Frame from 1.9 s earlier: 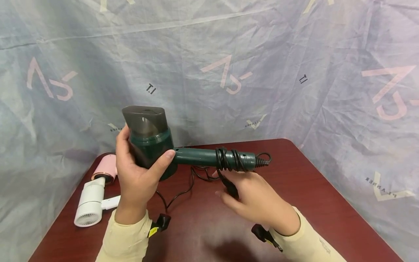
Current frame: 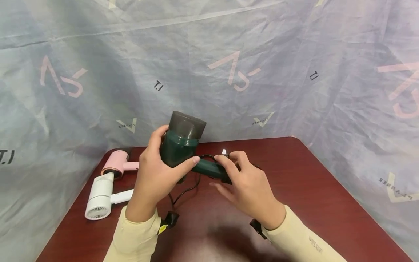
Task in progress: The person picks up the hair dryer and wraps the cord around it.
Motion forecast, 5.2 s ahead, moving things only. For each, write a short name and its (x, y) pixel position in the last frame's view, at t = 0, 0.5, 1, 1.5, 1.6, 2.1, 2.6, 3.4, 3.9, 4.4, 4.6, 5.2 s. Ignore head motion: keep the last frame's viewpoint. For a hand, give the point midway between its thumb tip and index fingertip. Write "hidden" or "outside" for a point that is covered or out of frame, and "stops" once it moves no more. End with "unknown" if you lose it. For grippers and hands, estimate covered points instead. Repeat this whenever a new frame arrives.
dark green hair dryer: (186, 154) (244, 130) (289, 133) (291, 142) (290, 144) stops
white hair dryer: (103, 197) (103, 197) (103, 197) (103, 197) (103, 197) (103, 197) (103, 197) (114, 192) (112, 193) (110, 193) (112, 189) hidden
left hand: (185, 142) (175, 167) (125, 181) (118, 181) (116, 181) (112, 185) (108, 187) (102, 195) (99, 196) (97, 194) (99, 190) unknown
right hand: (216, 171) (263, 153) (296, 149) (298, 157) (298, 158) (296, 162) (299, 159) (294, 166) (287, 164) (281, 162) (278, 162) unknown

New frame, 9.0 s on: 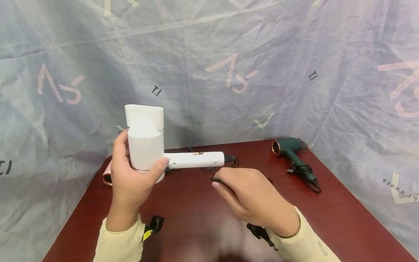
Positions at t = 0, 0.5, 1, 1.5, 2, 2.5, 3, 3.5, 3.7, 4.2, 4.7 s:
white hair dryer: (155, 149) (165, 159) (163, 162) (154, 156) (129, 142) (117, 141) (143, 144) (158, 151) (162, 154) (164, 159) (167, 161)
left hand: (150, 144) (161, 152) (160, 154) (150, 148) (127, 139) (116, 136) (140, 140) (155, 147) (157, 150) (161, 155) (161, 154)
right hand: (216, 187) (223, 177) (222, 177) (214, 177) (209, 181) (211, 187) (218, 181) (226, 173) (227, 171) (225, 169) (221, 171)

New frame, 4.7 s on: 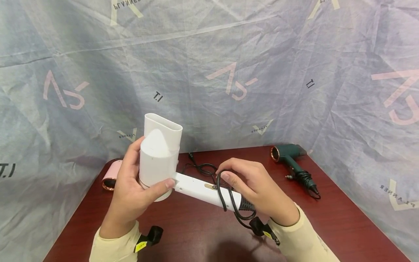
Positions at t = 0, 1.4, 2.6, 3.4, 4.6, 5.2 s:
white hair dryer: (168, 166) (124, 146) (162, 158) (166, 169) (145, 154) (128, 149)
left hand: (162, 159) (123, 141) (158, 154) (162, 163) (142, 148) (129, 143)
right hand: (221, 176) (208, 198) (227, 177) (222, 179) (206, 191) (203, 203)

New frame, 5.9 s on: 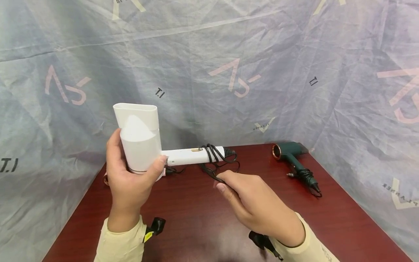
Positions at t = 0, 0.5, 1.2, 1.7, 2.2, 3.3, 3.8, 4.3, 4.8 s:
white hair dryer: (149, 148) (167, 157) (170, 169) (170, 171) (164, 169) (144, 151) (134, 145) (132, 144) (158, 147)
left hand: (146, 143) (163, 152) (168, 166) (167, 166) (161, 163) (142, 145) (132, 141) (131, 138) (157, 142)
right hand: (218, 190) (223, 181) (223, 190) (224, 195) (220, 192) (208, 192) (205, 200) (208, 208) (218, 205)

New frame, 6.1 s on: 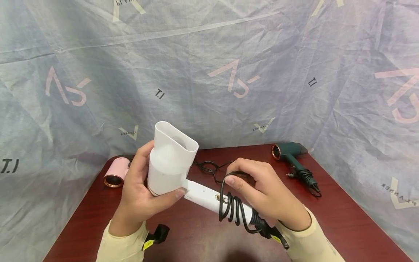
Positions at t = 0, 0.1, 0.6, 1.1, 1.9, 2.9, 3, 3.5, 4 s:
white hair dryer: (175, 171) (174, 170) (166, 167) (159, 161) (146, 150) (158, 149) (163, 150) (173, 156) (182, 169)
left hand: (174, 166) (172, 166) (165, 161) (158, 152) (145, 144) (157, 144) (161, 145) (171, 152) (181, 165)

